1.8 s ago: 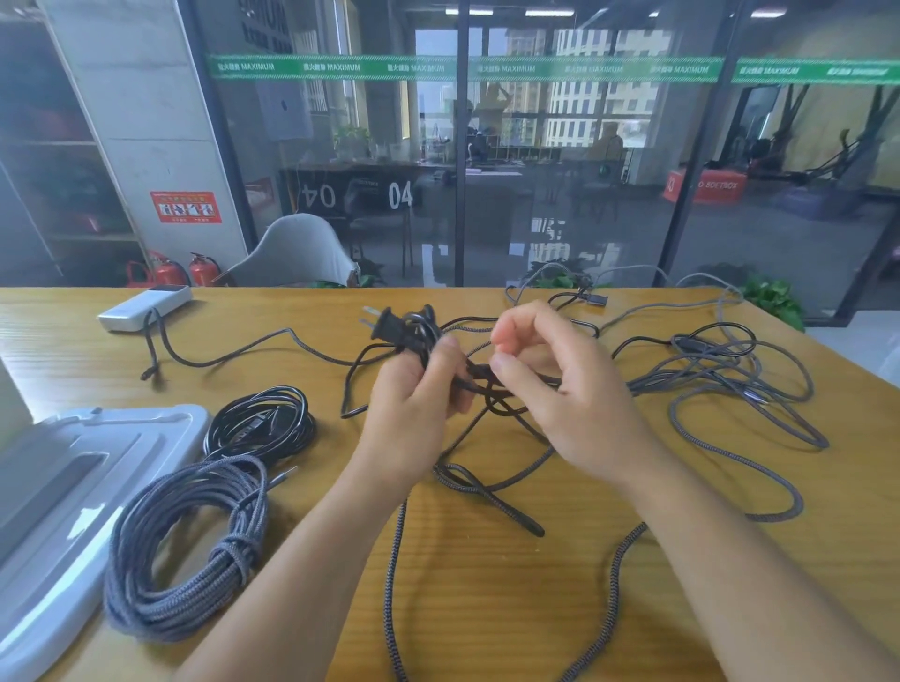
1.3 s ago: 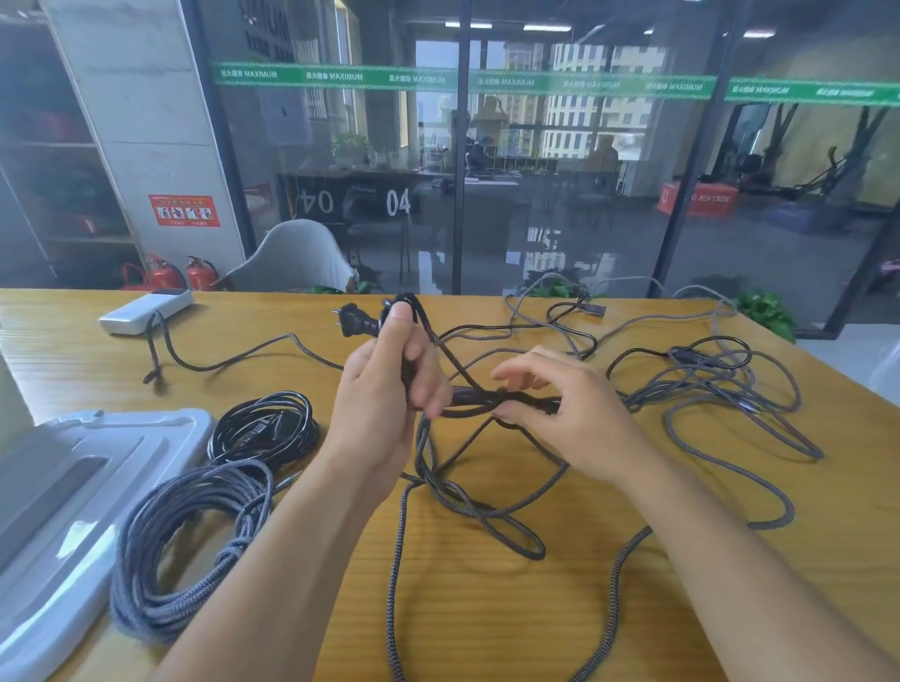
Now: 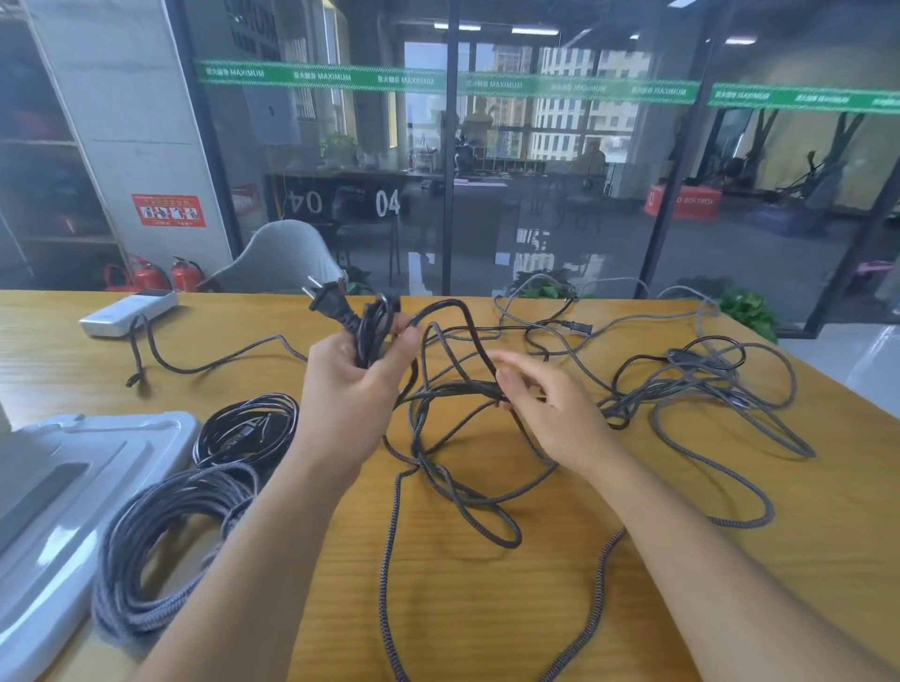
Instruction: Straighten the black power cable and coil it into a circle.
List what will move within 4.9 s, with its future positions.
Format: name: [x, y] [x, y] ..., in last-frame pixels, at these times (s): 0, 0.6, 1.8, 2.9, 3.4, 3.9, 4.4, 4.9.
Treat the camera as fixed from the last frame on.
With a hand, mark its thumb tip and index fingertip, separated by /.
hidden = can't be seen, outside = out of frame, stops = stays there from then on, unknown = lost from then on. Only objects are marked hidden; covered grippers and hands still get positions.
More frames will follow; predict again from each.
black two-prong power cable: [394, 345] [430, 359] [418, 355] [389, 347] [361, 336] [411, 365] [426, 378] [459, 388]
gray braided cable: [467, 450] [468, 484] [468, 492] [465, 488] [460, 491] [484, 505] stops
left hand: [410, 326]/[412, 331] [468, 364]/[472, 368] [465, 370]/[459, 375] [456, 339]/[457, 347] [421, 323]/[422, 348] [446, 340]/[441, 368] [471, 370]/[450, 401] [495, 405]/[448, 436]
right hand: [496, 373]/[484, 352] [466, 386]/[461, 375] [476, 394]/[465, 399] [470, 400]/[465, 423] [460, 407]/[450, 380] [594, 307]/[586, 310] [519, 340]/[510, 304] [501, 356]/[499, 372]

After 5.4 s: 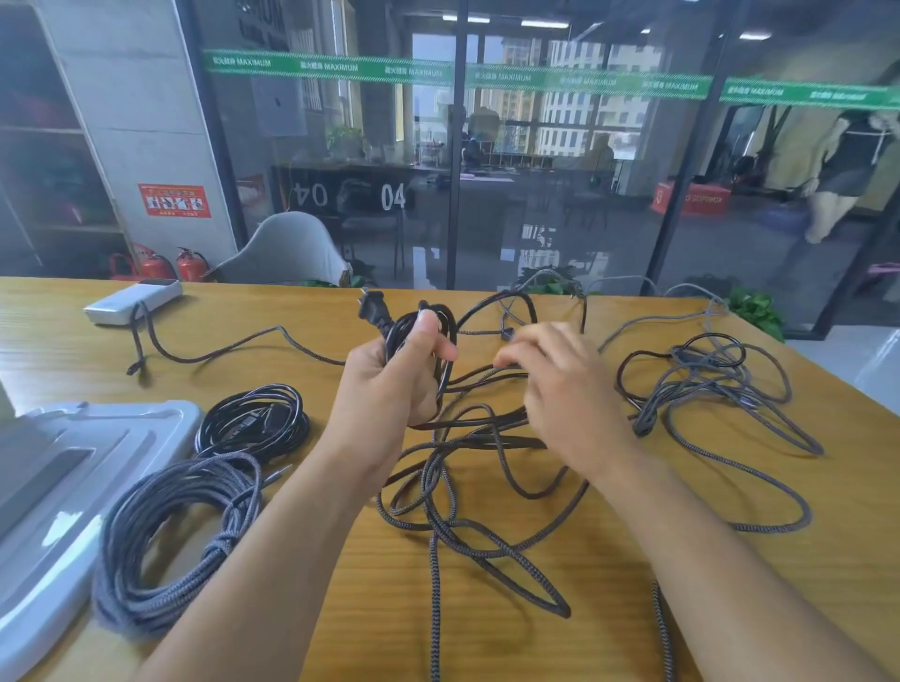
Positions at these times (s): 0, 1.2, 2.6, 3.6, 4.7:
black two-prong power cable: [433, 354] [467, 372] [425, 351] [446, 368] [423, 354]
left hand: [426, 319]/[450, 360] [488, 345]/[495, 411] [394, 289]/[403, 353] [468, 335]/[445, 400] [402, 297]/[395, 354]
right hand: [533, 384]/[501, 370] [504, 341]/[494, 380] [501, 406]/[512, 410] [484, 368]/[457, 329] [495, 367]/[514, 394]

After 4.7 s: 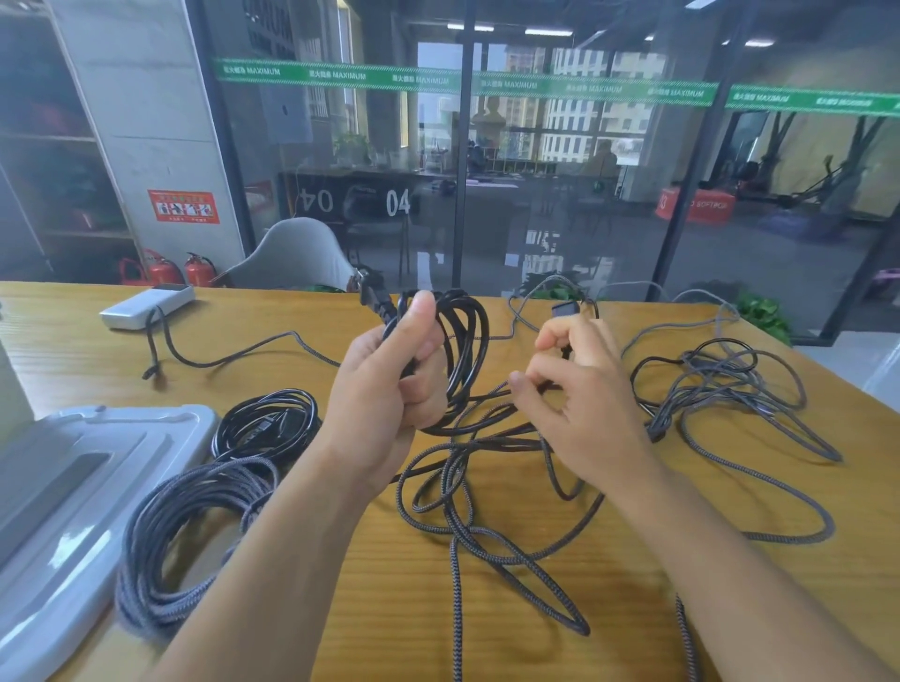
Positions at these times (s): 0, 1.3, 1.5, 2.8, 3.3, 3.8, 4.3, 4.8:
black two-prong power cable: [443, 360] [473, 378] [492, 386] [519, 417] [479, 390] [471, 398] [468, 400] [460, 399]
left hand: [426, 304]/[419, 360] [483, 332]/[433, 387] [498, 345]/[449, 399] [483, 345]/[531, 366] [447, 318]/[449, 371] [433, 322]/[440, 370] [422, 319]/[448, 368] [422, 327]/[434, 378]
right hand: [513, 373]/[531, 400] [547, 358]/[536, 359] [553, 346]/[534, 338] [566, 343]/[561, 367] [551, 349]/[527, 354] [492, 416]/[479, 409] [468, 415]/[484, 340] [488, 375]/[491, 356]

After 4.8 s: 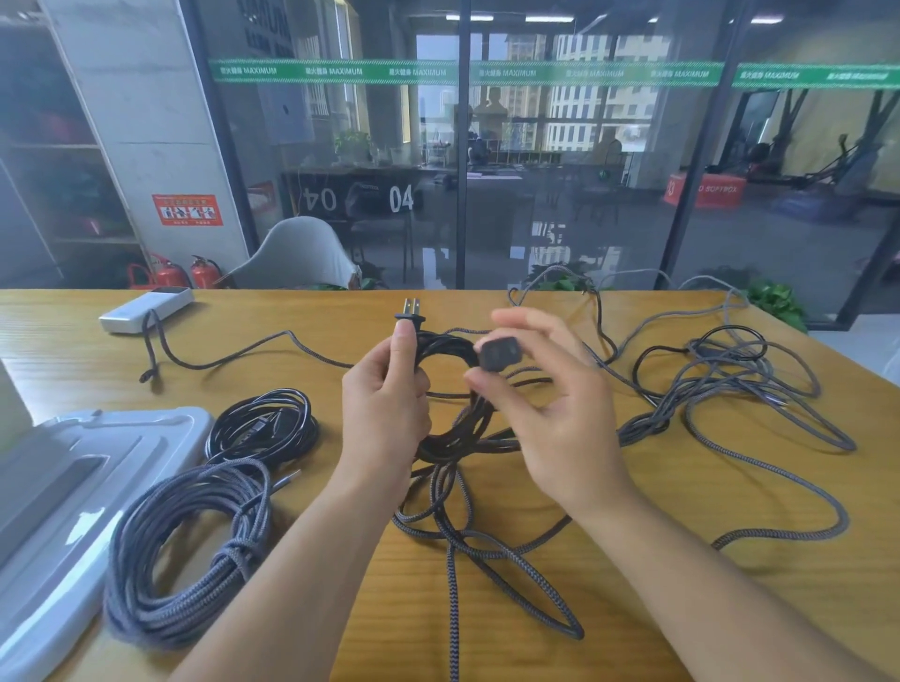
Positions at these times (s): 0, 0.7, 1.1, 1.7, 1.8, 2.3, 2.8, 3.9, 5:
black two-prong power cable: [447, 395] [465, 382] [438, 375] [442, 368] [455, 374] [479, 393] [456, 389] [450, 386] [473, 379]
left hand: [407, 322]/[420, 374] [410, 313]/[434, 353] [374, 318]/[387, 352] [369, 303]/[405, 323] [387, 307]/[430, 318] [422, 314]/[460, 346] [397, 323]/[434, 352] [397, 323]/[410, 365] [413, 330]/[444, 336]
right hand: [475, 370]/[478, 350] [650, 281]/[612, 296] [536, 340]/[560, 295] [503, 359]/[516, 353] [511, 356]/[531, 357] [487, 376]/[472, 380] [476, 368]/[470, 382] [497, 354]/[501, 342] [511, 349]/[527, 313]

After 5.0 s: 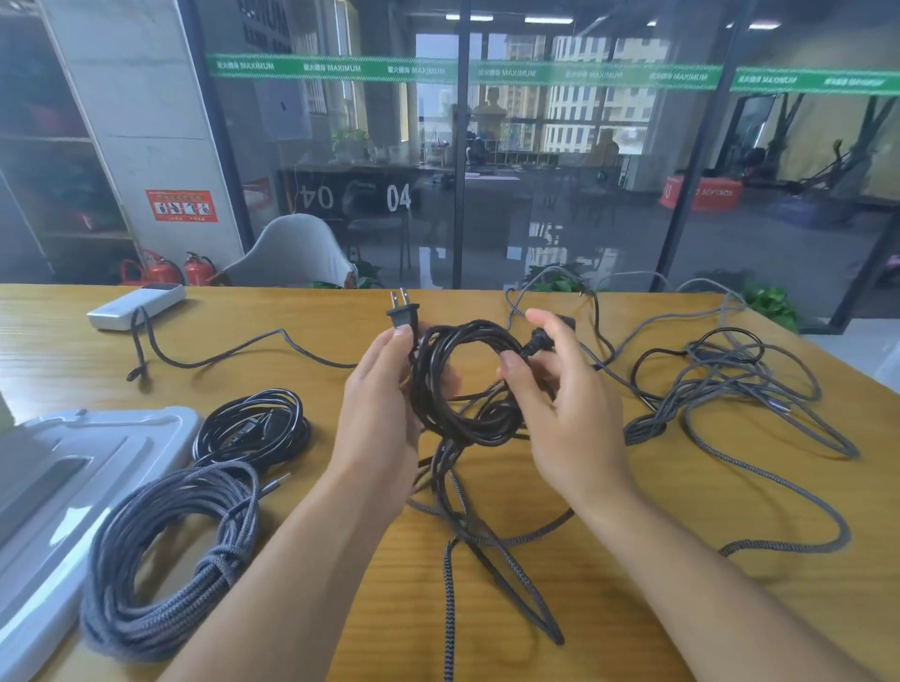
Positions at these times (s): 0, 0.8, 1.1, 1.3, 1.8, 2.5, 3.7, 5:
black two-prong power cable: [470, 381] [495, 371] [496, 375] [491, 380] [487, 406] [477, 406] [486, 411] [430, 377]
left hand: [409, 330]/[441, 336] [458, 364]/[493, 357] [486, 365]/[458, 314] [463, 383]/[454, 314] [473, 360]/[462, 363] [453, 343]/[466, 360] [475, 340]/[479, 379] [391, 308]/[402, 329]
right hand: [509, 351]/[526, 314] [529, 339]/[540, 311] [527, 344]/[543, 312] [522, 352]/[538, 308] [524, 350]/[526, 282] [498, 357]/[514, 294] [519, 336]/[473, 367] [457, 348]/[450, 316]

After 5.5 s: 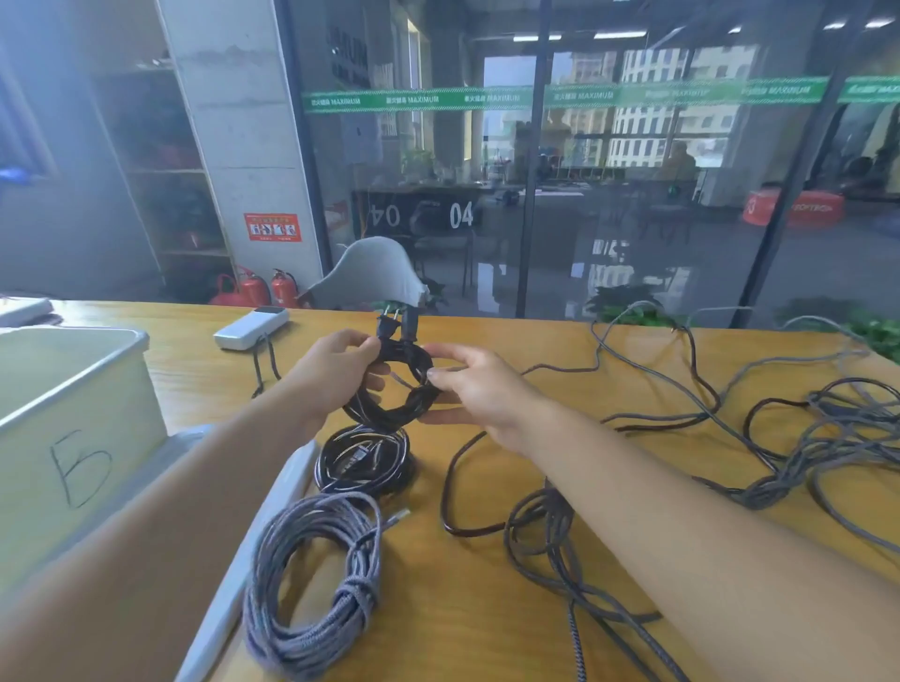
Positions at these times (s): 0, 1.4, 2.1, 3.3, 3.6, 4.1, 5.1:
black two-prong power cable: [390, 382] [368, 403] stops
long black power cable: [661, 422] [661, 422] [661, 422] [661, 422] [661, 422] [620, 416] [639, 456]
gray braided cable: [577, 562] [577, 562] [577, 562] [617, 517] [637, 543] [640, 570] [640, 570]
left hand: [375, 337]/[382, 349] [338, 377]/[345, 365] [506, 398]/[517, 380] [536, 425]/[542, 450] [552, 475]/[554, 470] [542, 425]/[553, 423] [602, 423]/[647, 450]
right hand: [433, 374]/[421, 354] [419, 392]/[408, 365] [554, 472]/[538, 453] [654, 474]/[644, 466] [665, 471]/[654, 474] [671, 440]/[667, 432] [616, 488]/[579, 486]

